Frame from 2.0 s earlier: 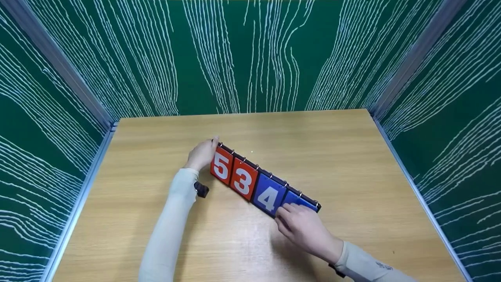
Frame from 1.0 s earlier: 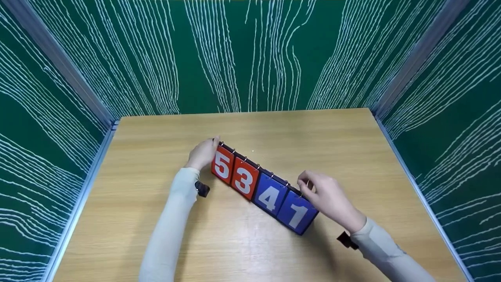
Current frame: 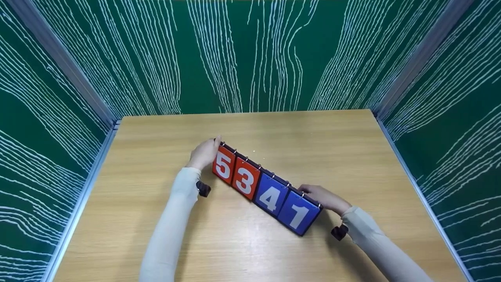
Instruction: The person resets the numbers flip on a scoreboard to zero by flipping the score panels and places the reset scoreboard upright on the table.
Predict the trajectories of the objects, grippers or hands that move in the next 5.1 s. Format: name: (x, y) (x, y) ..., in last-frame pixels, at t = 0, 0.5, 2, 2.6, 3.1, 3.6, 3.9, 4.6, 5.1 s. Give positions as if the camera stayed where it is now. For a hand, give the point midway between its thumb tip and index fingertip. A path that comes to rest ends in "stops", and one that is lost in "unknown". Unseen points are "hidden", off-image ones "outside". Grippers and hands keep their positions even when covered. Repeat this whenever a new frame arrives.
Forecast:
blue number flip card (0 front, 1 back): hidden hidden hidden hidden hidden hidden (309, 195) (312, 189) (316, 183)
right hand: (305, 194) (305, 194) (307, 196) (307, 195) (309, 192) (315, 189) (317, 186) (323, 173) (333, 162)

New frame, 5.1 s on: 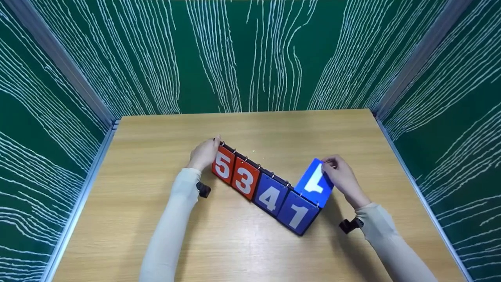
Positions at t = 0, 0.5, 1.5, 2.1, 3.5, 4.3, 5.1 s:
blue number flip card (0 front, 1 back): (315, 183) (320, 180) (323, 180) (313, 193) (296, 214) stops
right hand: (333, 161) (340, 155) (337, 156) (321, 182) (294, 229) (294, 228) (293, 225)

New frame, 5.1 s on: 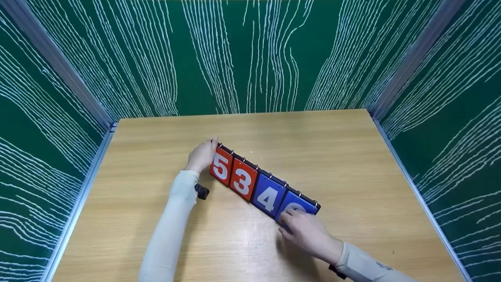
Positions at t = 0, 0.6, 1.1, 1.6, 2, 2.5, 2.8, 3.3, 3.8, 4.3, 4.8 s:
right hand: (291, 225) (291, 224) (286, 228) (284, 221) (289, 207) (296, 189) (297, 178) (292, 169) (283, 168) (276, 174) (278, 176)

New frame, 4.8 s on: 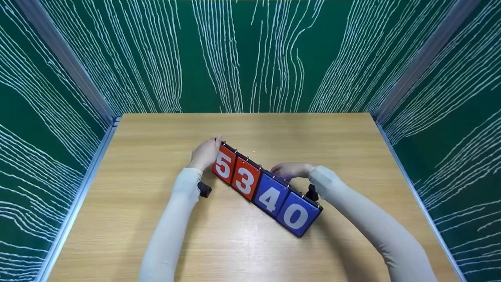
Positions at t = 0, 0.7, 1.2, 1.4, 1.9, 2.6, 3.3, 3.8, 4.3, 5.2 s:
right hand: (280, 177) (280, 180) (281, 180) (281, 180) (280, 181) (280, 183) (281, 184) (285, 182) (288, 182) (291, 175)

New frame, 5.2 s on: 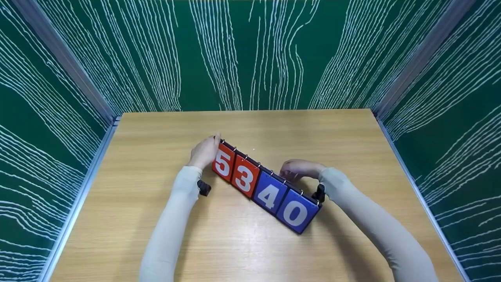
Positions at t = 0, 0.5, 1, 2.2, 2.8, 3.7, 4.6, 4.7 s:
blue number flip cards (2 front, 4 back): (282, 177) (281, 174) (282, 171) (290, 157) (288, 157) (274, 170) (261, 194) (261, 195)
right hand: (291, 172) (294, 168) (297, 159) (308, 133) (303, 135) (279, 171) (257, 211) (255, 214)

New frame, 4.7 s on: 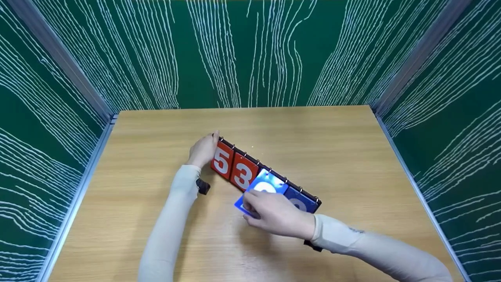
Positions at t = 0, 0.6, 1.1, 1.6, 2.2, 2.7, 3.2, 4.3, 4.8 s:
right hand: (255, 211) (256, 210) (266, 204) (266, 203) (266, 203) (264, 204) (262, 205) (267, 173) (275, 159)

